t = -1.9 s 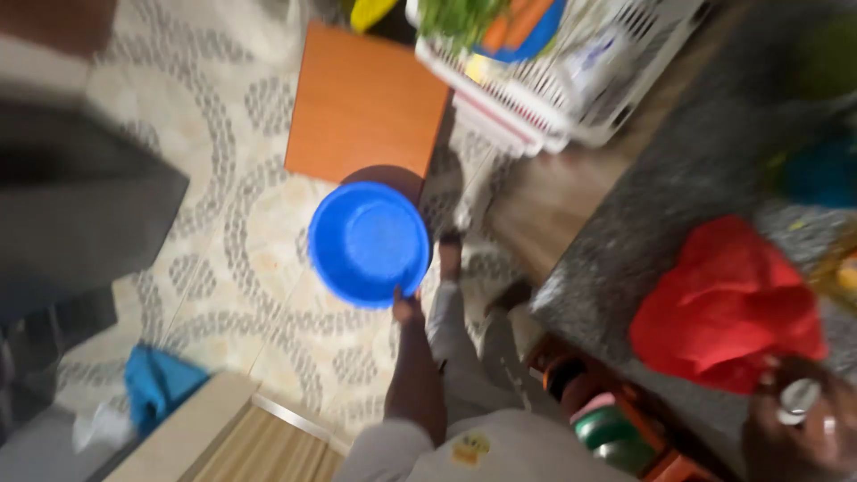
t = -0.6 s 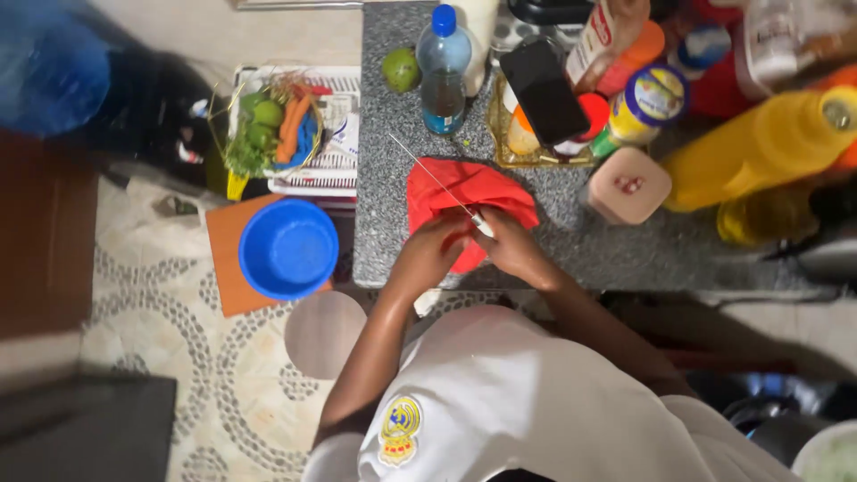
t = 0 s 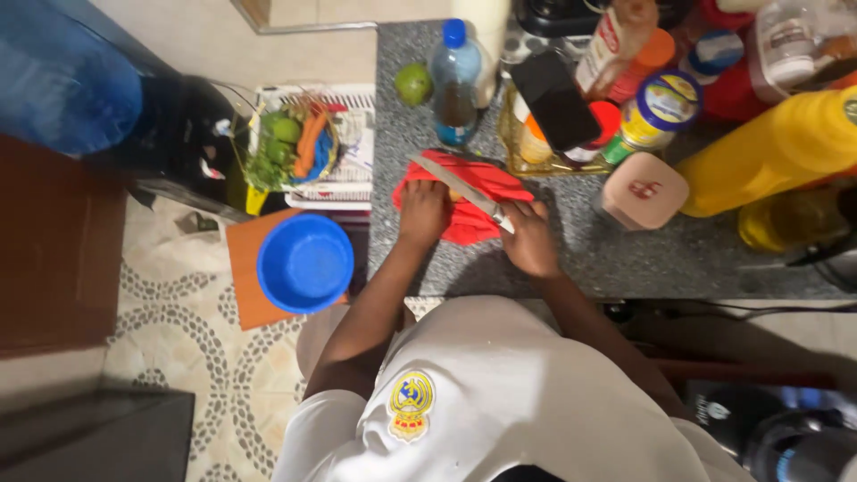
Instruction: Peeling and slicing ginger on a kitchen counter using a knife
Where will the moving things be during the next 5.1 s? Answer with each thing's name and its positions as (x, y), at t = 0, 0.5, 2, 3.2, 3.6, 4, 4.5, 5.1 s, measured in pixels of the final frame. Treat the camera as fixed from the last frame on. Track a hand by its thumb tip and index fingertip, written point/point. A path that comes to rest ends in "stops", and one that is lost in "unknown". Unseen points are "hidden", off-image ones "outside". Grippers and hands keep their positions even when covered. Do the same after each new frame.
white-handled kitchen knife: (475, 197) (490, 173) (417, 221) (409, 221) (409, 212) (409, 218) (412, 225) (404, 235)
red bag: (466, 198) (452, 180) stops
piece of ginger: (454, 195) (434, 185) (428, 240) (416, 241) (414, 227) (418, 231) (418, 238) (418, 242)
left hand: (449, 202)/(444, 185) (446, 196)/(442, 169) (412, 232)/(418, 224) (402, 220)/(414, 223) (402, 208)/(413, 209) (405, 212)/(419, 210) (407, 216)/(414, 220) (407, 227)/(418, 226)
right hand: (500, 226)/(498, 201) (489, 205)/(496, 184) (420, 245)/(434, 234) (416, 244)/(435, 264) (406, 245)/(426, 238) (414, 241)/(431, 243) (420, 239)/(435, 265) (411, 259)/(430, 256)

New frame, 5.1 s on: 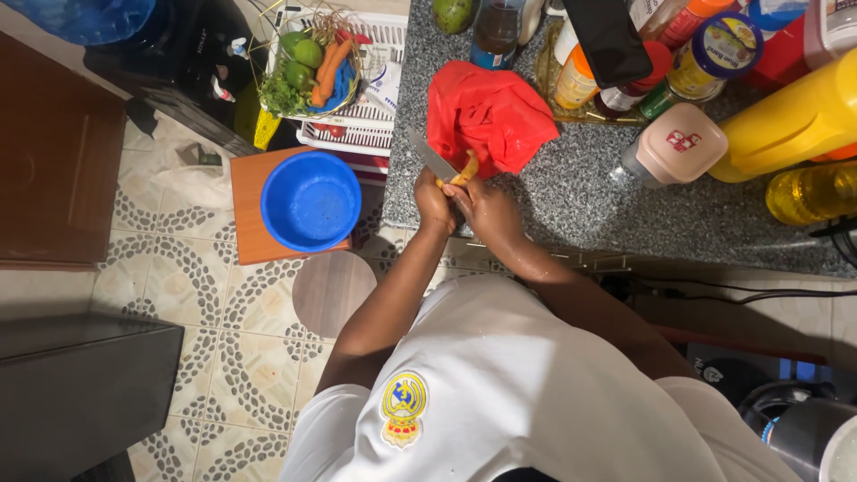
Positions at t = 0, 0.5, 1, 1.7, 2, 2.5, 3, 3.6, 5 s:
white-handled kitchen knife: (441, 166) (464, 152) (468, 152) (457, 159) (450, 155) (467, 151) (447, 172) (486, 144) (473, 145)
piece of ginger: (446, 183) (454, 178) (461, 178) (462, 178) (459, 180) (459, 176) (462, 185) stops
left hand: (436, 166)/(449, 166) (446, 159)/(451, 168) (455, 161)/(463, 170) (451, 164)/(459, 171) (450, 160)/(462, 166) (454, 154)/(463, 155) (444, 166)/(458, 161) (465, 155)/(475, 160) (464, 155)/(469, 153)
right hand: (446, 191)/(465, 192) (461, 181)/(474, 178) (457, 193)/(483, 180) (449, 186)/(473, 187) (463, 181)/(473, 182) (451, 193)/(479, 193) (456, 194)/(475, 199) (466, 186)/(482, 180) (467, 178)/(484, 199)

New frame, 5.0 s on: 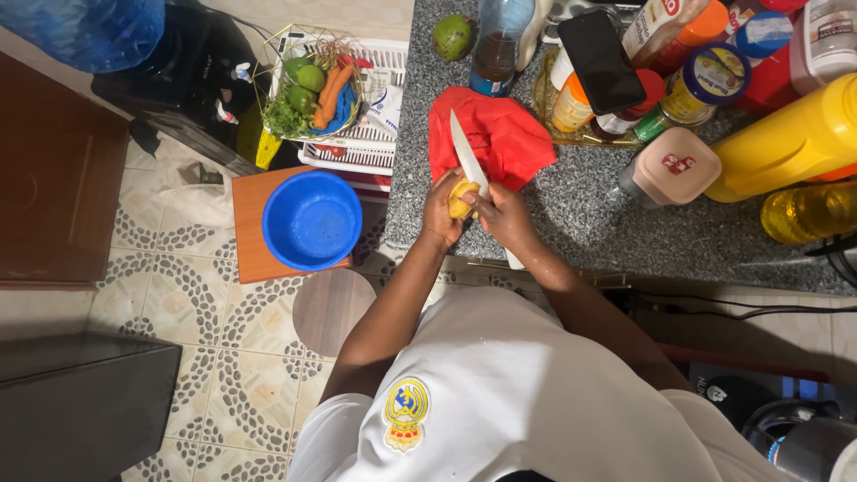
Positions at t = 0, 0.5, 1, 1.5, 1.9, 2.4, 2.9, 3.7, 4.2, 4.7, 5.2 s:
white-handled kitchen knife: (470, 162) (461, 172) (448, 184) (468, 161) (466, 172) (437, 196) (474, 163) (459, 172) (458, 172) (450, 179) (458, 166)
left hand: (461, 171)/(466, 169) (455, 174)/(462, 176) (446, 182)/(456, 180) (443, 172)/(465, 182) (451, 172)/(470, 181) (447, 183)/(463, 184) (457, 172)/(467, 181) (454, 170)/(462, 174) (452, 169)/(464, 169) (452, 171)/(466, 174) (443, 170)/(460, 172)
right hand: (465, 194)/(481, 214) (448, 218)/(480, 208) (452, 216)/(468, 209) (476, 189)/(475, 216) (453, 208)/(478, 216) (454, 216)/(470, 219) (460, 205)/(485, 210) (463, 197)/(484, 219) (455, 215)/(484, 212) (453, 215)/(473, 220) (478, 187)/(472, 214)

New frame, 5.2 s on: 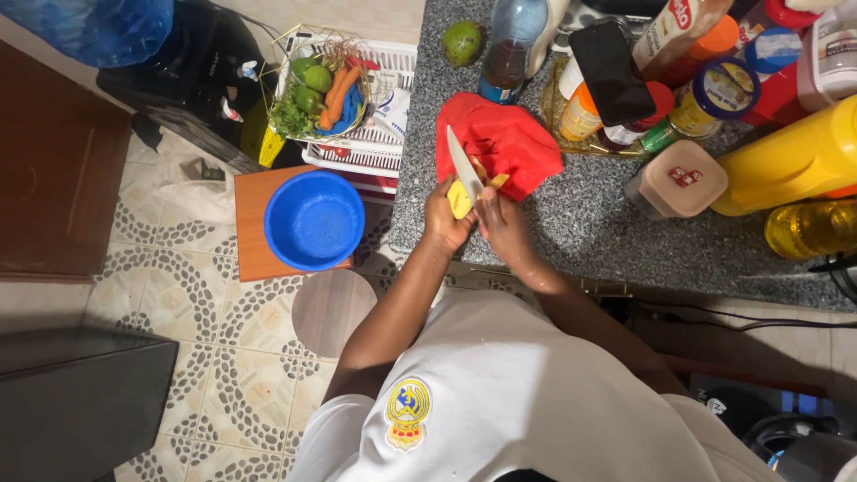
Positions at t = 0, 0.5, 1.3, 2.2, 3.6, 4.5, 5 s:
left hand: (450, 176)/(466, 178) (463, 181)/(473, 183) (449, 172)/(462, 182) (451, 177)/(469, 179) (431, 176)/(462, 186) (447, 182)/(463, 190) (440, 183)/(461, 190)
right hand: (485, 194)/(478, 220) (462, 220)/(483, 204) (461, 222)/(486, 210) (467, 222)/(483, 198) (464, 217)/(482, 198) (468, 209)/(482, 224) (498, 196)/(488, 230)

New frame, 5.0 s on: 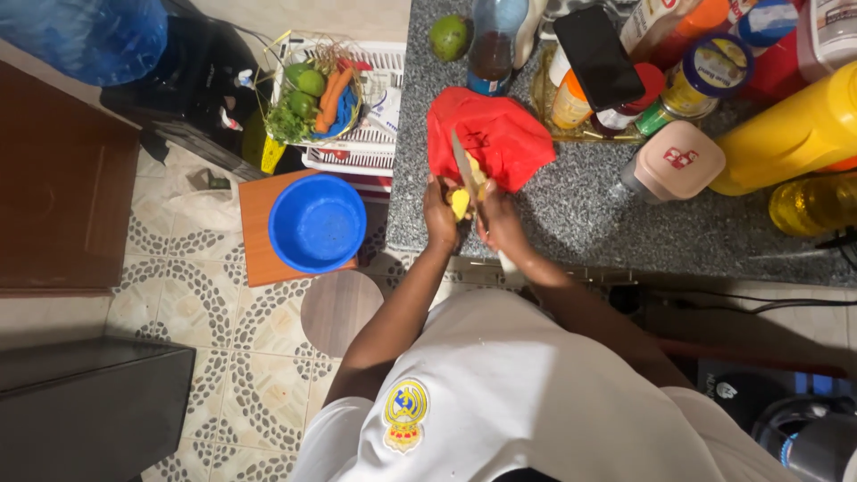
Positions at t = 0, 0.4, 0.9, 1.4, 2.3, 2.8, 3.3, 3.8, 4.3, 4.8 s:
white-handled kitchen knife: (466, 174) (470, 169) (476, 162) (462, 169) (472, 162) (455, 174) (449, 173) (442, 185) (470, 165) (457, 176)
left hand: (432, 179)/(454, 185) (440, 174)/(459, 186) (438, 177)/(456, 190) (435, 178)/(452, 192) (460, 179)/(470, 174) (459, 183)/(471, 178) (442, 175)/(462, 172) (451, 182)/(462, 179) stops
right hand: (488, 189)/(480, 224) (457, 209)/(479, 214) (459, 207)/(484, 212) (458, 204)/(477, 223) (464, 210)/(489, 214) (458, 212)/(481, 214) (454, 212)/(474, 195) (460, 205)/(464, 232) (456, 211)/(479, 201) (455, 210)/(476, 213)

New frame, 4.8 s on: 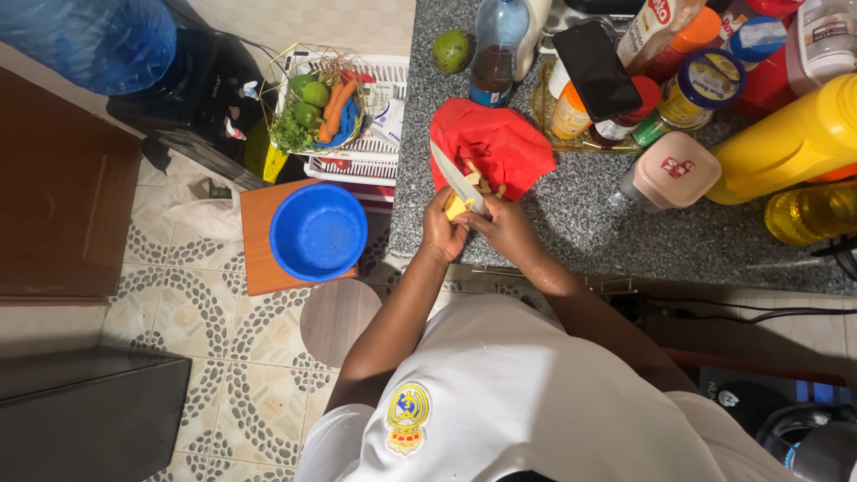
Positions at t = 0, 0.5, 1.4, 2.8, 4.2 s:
white-handled kitchen knife: (459, 182) (447, 195) (464, 179) stops
left hand: (452, 187)/(463, 186) (449, 192)/(463, 188) (434, 178)/(466, 181) (454, 178)/(470, 180) (460, 182)/(466, 183)

